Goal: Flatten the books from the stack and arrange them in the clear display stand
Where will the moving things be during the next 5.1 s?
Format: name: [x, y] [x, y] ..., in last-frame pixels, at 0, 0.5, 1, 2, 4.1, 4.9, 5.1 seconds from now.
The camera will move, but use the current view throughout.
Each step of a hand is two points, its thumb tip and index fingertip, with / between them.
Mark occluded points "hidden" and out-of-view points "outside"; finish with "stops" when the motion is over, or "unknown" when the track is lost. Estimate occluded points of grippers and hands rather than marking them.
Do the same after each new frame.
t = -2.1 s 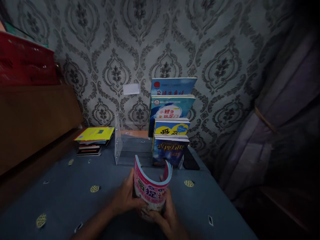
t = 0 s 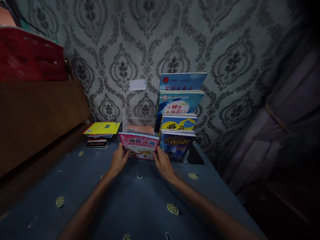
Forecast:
pink picture puzzle book: [139, 147] [137, 149] [137, 154] [144, 153] [137, 87] [139, 96] [139, 97]
right hand: [153, 152]/[150, 152] [153, 155]/[149, 152] [155, 161]/[149, 154] [157, 153]/[153, 153] [150, 88]/[152, 71] [150, 74]/[148, 64] [154, 76]/[149, 67]

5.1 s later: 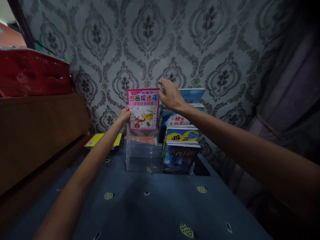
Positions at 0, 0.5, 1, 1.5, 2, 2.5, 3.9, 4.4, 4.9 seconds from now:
yellow math workbook: [102, 140] [102, 140] [102, 140] [102, 140] [102, 140] [104, 140] [109, 198] [144, 225] [164, 218]
left hand: [134, 113]/[134, 111] [132, 115]/[134, 112] [133, 115]/[134, 113] [132, 115]/[134, 114] [116, 123]/[119, 119] [118, 145]/[114, 141] outside/[115, 215] outside outside
right hand: [157, 92]/[153, 83] [167, 96]/[162, 87] [161, 132]/[153, 124] [155, 159]/[148, 154] [146, 187]/[140, 181] [148, 192]/[141, 189] [148, 193]/[142, 190] [157, 195]/[150, 192] [149, 204]/[143, 194]

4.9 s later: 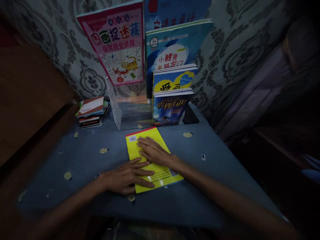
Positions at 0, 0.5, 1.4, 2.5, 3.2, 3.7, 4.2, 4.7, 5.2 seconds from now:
left hand: [140, 189]/[154, 188] [131, 191]/[145, 179] [134, 144]/[136, 137] [155, 140]/[159, 133] [154, 140]/[162, 138] [158, 143]/[163, 139] [160, 149]/[166, 146] [165, 169]/[172, 164] [168, 190]/[176, 185]
right hand: [140, 151]/[135, 145] [132, 145]/[130, 137] [148, 141]/[147, 131] [162, 127]/[156, 124] [162, 128]/[156, 126] [162, 134]/[155, 132] [163, 136]/[157, 134] [162, 140]/[157, 134] [161, 140]/[156, 135]

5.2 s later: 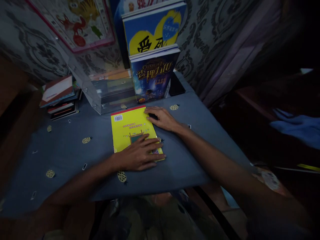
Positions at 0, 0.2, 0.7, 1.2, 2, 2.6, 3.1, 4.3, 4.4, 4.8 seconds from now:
yellow math workbook: [135, 137] [137, 136] [137, 136] [135, 136] [141, 148] [144, 160] [139, 114] [137, 135] stops
left hand: [157, 165]/[164, 158] [156, 160]/[163, 148] [119, 124]/[119, 115] [116, 126]/[116, 116] [121, 140]/[118, 128] [118, 160]/[127, 143] [116, 135]/[123, 128] [118, 128]/[117, 121] [118, 126]/[117, 119] [120, 122]/[120, 116]
right hand: [147, 118]/[142, 114] [147, 119]/[142, 115] [146, 119]/[142, 114] [121, 159]/[114, 148] [152, 186]/[139, 171] [175, 191]/[149, 190] [160, 104]/[162, 94] [147, 125]/[146, 118] [146, 125]/[144, 119] [144, 123]/[141, 117]

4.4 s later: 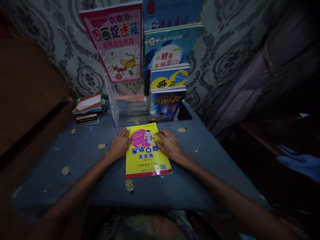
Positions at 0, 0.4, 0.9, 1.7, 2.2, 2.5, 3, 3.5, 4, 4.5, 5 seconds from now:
left hand: [131, 138]/[131, 132] [134, 135]/[134, 130] [142, 134]/[143, 128] [153, 131]/[158, 126] [154, 132]/[160, 129] [156, 137]/[163, 134] [159, 152]/[166, 150] [159, 172]/[171, 172] [163, 174]/[170, 172] [159, 181]/[165, 175] [132, 183]/[142, 177]
right hand: [156, 141]/[154, 136] [154, 139]/[152, 134] [155, 140]/[152, 135] [157, 140]/[152, 137] [162, 135]/[155, 131] [164, 131]/[159, 126] [162, 133]/[156, 129] [160, 134]/[155, 130] [170, 165]/[161, 158] [177, 183]/[164, 173] [176, 184]/[165, 174]

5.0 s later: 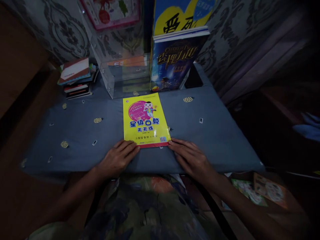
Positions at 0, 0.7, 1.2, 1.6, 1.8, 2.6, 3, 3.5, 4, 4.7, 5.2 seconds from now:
yellow math workbook: [145, 120] [144, 121] [145, 121] [146, 122] [146, 122] [147, 122] [147, 123] [147, 121] [146, 123] [136, 122] [136, 119]
left hand: [131, 154]/[141, 148] [123, 157]/[132, 150] [122, 157]/[132, 150] [120, 156]/[132, 150] [121, 155]/[132, 150] [127, 151]/[134, 139] [146, 126]/[148, 109] [165, 155]/[179, 137] [167, 162]/[181, 148] [144, 161]/[149, 166] [126, 140]/[113, 148]
right hand: [176, 153]/[165, 145] [145, 165]/[132, 151] [125, 142]/[118, 130] [123, 120]/[120, 107] [129, 112]/[127, 100] [147, 107]/[149, 96] [151, 103]/[149, 97] [150, 105]/[148, 97] [150, 106]/[149, 97] [156, 114]/[156, 110] [162, 130]/[159, 129]

